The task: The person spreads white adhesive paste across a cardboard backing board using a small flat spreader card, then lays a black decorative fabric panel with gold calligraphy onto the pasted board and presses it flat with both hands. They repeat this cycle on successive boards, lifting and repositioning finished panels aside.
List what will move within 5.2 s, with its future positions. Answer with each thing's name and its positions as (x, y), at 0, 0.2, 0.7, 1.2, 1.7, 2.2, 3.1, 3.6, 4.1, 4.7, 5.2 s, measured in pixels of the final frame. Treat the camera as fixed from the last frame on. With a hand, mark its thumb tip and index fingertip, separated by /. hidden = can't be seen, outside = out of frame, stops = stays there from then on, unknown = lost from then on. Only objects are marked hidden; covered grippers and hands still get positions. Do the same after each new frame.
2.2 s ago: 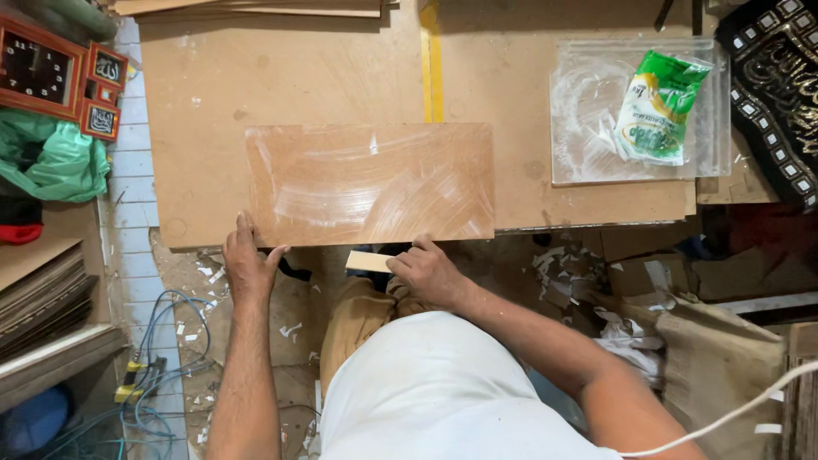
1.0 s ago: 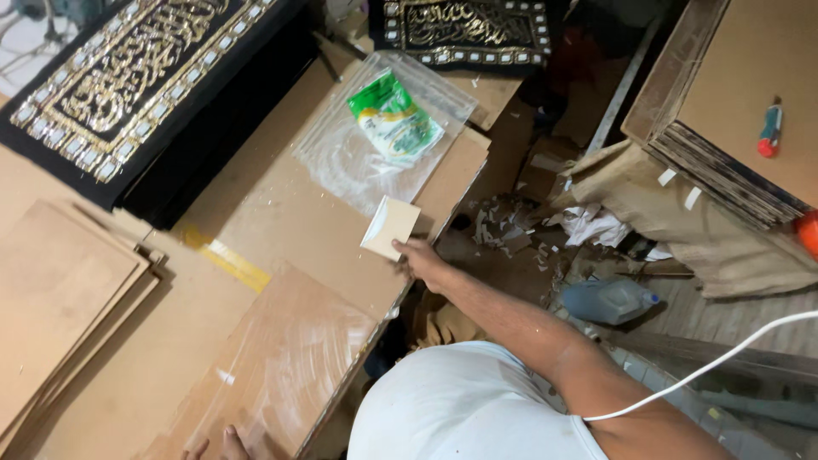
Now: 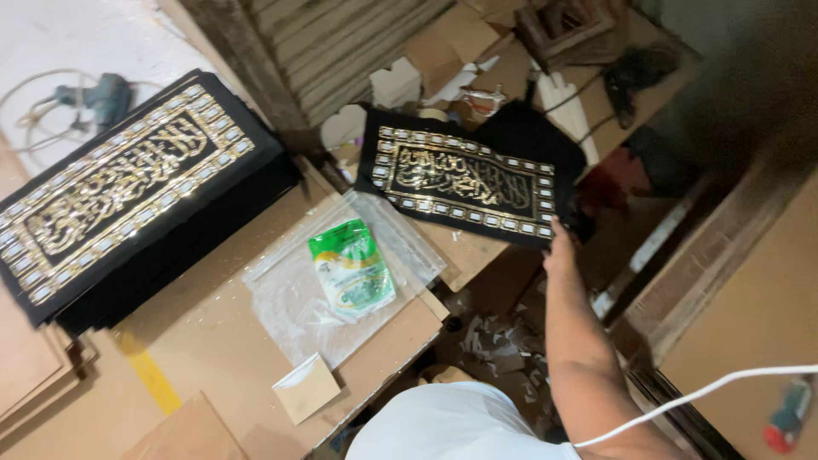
black fabric panel with gold calligraphy: (463, 181) (465, 181) (532, 183) (489, 441) outside outside outside outside outside outside outside
right hand: (553, 202)/(558, 208) (554, 194)/(563, 193) (644, 184)/(634, 159) (534, 454)/(530, 417) outside outside (269, 426)/(261, 423) (239, 398)/(246, 389) (240, 377)/(247, 373) (226, 381)/(234, 374) (230, 385)/(234, 378)

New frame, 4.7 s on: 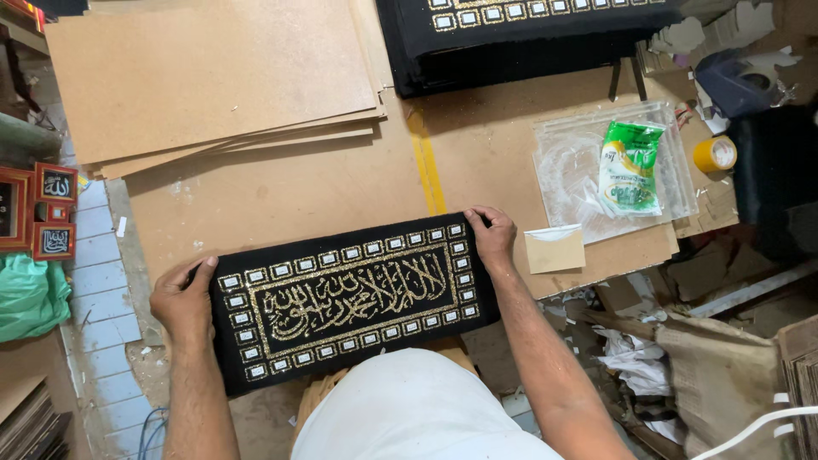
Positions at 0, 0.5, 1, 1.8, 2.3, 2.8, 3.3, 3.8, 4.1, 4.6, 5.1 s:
black fabric panel with gold calligraphy: (354, 299) (354, 297) (354, 295) (355, 296) (348, 301) (330, 278) (339, 264) (358, 253) (353, 257) (313, 233) (322, 232)
left hand: (213, 261)/(202, 256) (202, 264)/(194, 260) (194, 262)/(191, 265) (201, 263)/(206, 268) (205, 307)/(207, 301) (179, 287)/(176, 278) (156, 271)/(173, 257) (164, 247)/(192, 240) (153, 259)/(186, 243) (131, 294)/(160, 255) (135, 292)/(151, 255)
right hand: (467, 209)/(472, 207) (469, 214)/(472, 211) (467, 214)/(471, 213) (466, 210)/(469, 209) (473, 250)/(472, 244) (492, 220)/(476, 223) (492, 211)/(473, 214) (491, 212)/(477, 213) (502, 203)/(477, 207) (498, 267)/(485, 237) (495, 262)/(493, 234)

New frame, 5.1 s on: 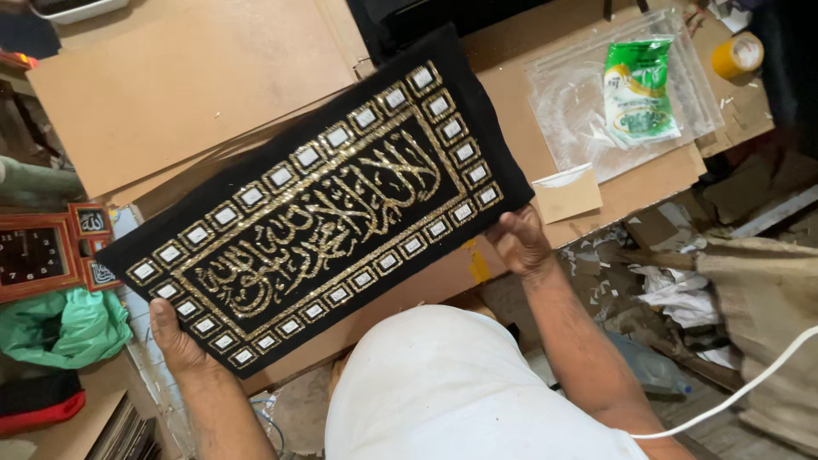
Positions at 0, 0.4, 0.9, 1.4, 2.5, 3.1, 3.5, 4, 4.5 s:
black fabric panel with gold calligraphy: (320, 217) (337, 250) (348, 252) (346, 248) (353, 256) (373, 302) (406, 311) outside outside
left hand: (161, 302)/(170, 266) (199, 281)/(190, 278) (332, 267)/(306, 241) (335, 270)/(300, 238) (335, 323)/(292, 302) (339, 377)/(307, 410) (375, 366)/(366, 356) (424, 91)/(425, 84) outside
right hand: (498, 216)/(493, 189) (487, 240)/(496, 218) (329, 297)/(324, 232) (410, 216)/(438, 162) (414, 279)/(420, 223) (455, 307)/(427, 275) (529, 311)/(521, 252) (681, 245)/(681, 234) (647, 264)/(647, 262)

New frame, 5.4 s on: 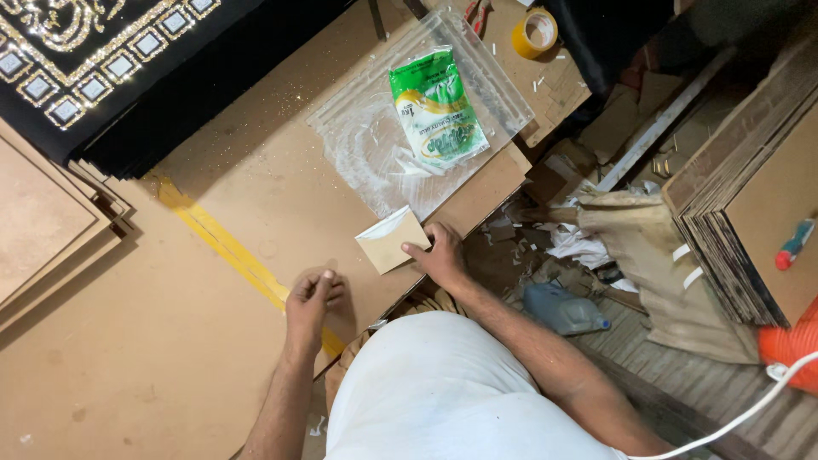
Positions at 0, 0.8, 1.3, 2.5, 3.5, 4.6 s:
small flat spreader card: (392, 239) (437, 147) (400, 156) (345, 335) (341, 389) outside
brown cardboard backing board: (38, 224) (38, 224) (38, 224) outside (243, 372) (238, 385)
left hand: (329, 273)/(333, 274) (414, 235)/(416, 234) (365, 282)/(366, 277) outside (188, 429)/(158, 414) (194, 428)/(156, 400)
right hand: (404, 245)/(421, 232) (443, 174)/(442, 165) (419, 179)/(413, 166) (393, 327)/(374, 327) (365, 381)/(355, 369) outside

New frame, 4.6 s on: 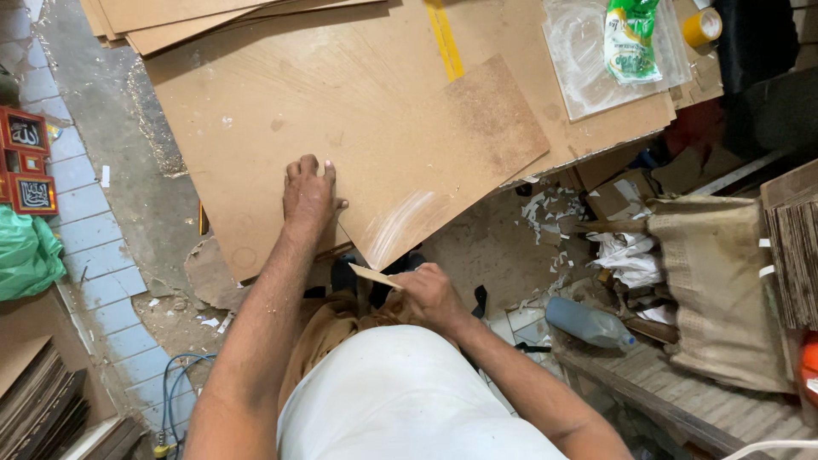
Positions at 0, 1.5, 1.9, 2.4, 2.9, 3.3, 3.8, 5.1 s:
small flat spreader card: (376, 276) (469, 220) (434, 198) (446, 241) (532, 211) (516, 188) (500, 214) (496, 170)
brown cardboard backing board: (428, 164) (383, 140) (383, 141) (392, 146) (437, 184) (469, 182) (451, 184) (428, 189)
left hand: (345, 206)/(330, 163) (345, 224)/(336, 178) (340, 215)/(337, 177) (345, 216)/(343, 182) (338, 208)/(312, 185) (313, 215)/(312, 180) (315, 220)/(308, 176) (326, 223)/(316, 179)
right hand: (404, 285)/(397, 278) (471, 250)/(469, 240) (438, 222)/(435, 220) (458, 260)/(450, 255) (543, 219)/(533, 216) (527, 204)/(527, 193) (518, 235)/(514, 222) (484, 189)/(484, 196)

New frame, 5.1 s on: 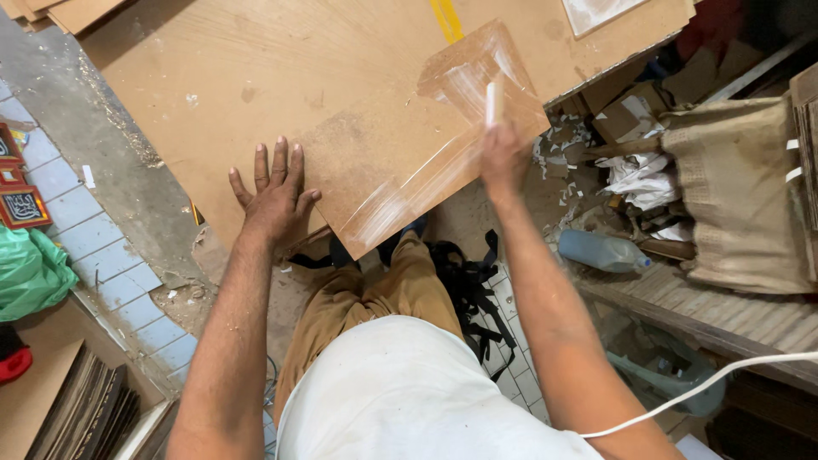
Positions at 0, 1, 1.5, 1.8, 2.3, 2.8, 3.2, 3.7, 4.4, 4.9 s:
small flat spreader card: (495, 105) (355, 192) (342, 261) (342, 272) (441, 212) (445, 191) (424, 247) (421, 200) (505, 198) (527, 99)
brown cardboard backing board: (422, 141) (421, 138) (418, 137) (416, 139) (397, 134) (377, 101) (376, 103) (379, 98) (415, 127) (414, 112)
left hand: (318, 193)/(298, 146) (305, 185)/(295, 142) (302, 184)/(293, 140) (302, 183)/(292, 140) (330, 227)/(311, 206) (350, 195)/(337, 160) (353, 197)/(342, 150) (333, 184)/(344, 151) (381, 220)/(382, 180) (353, 214)/(293, 175)
right hand: (483, 129)/(484, 137) (373, 198)/(380, 199) (370, 264)/(363, 254) (369, 276)/(363, 265) (454, 230)/(445, 223) (457, 216)/(457, 199) (449, 260)/(440, 243) (428, 222)/(425, 223) (514, 206)/(505, 199) (544, 110)/(540, 101)

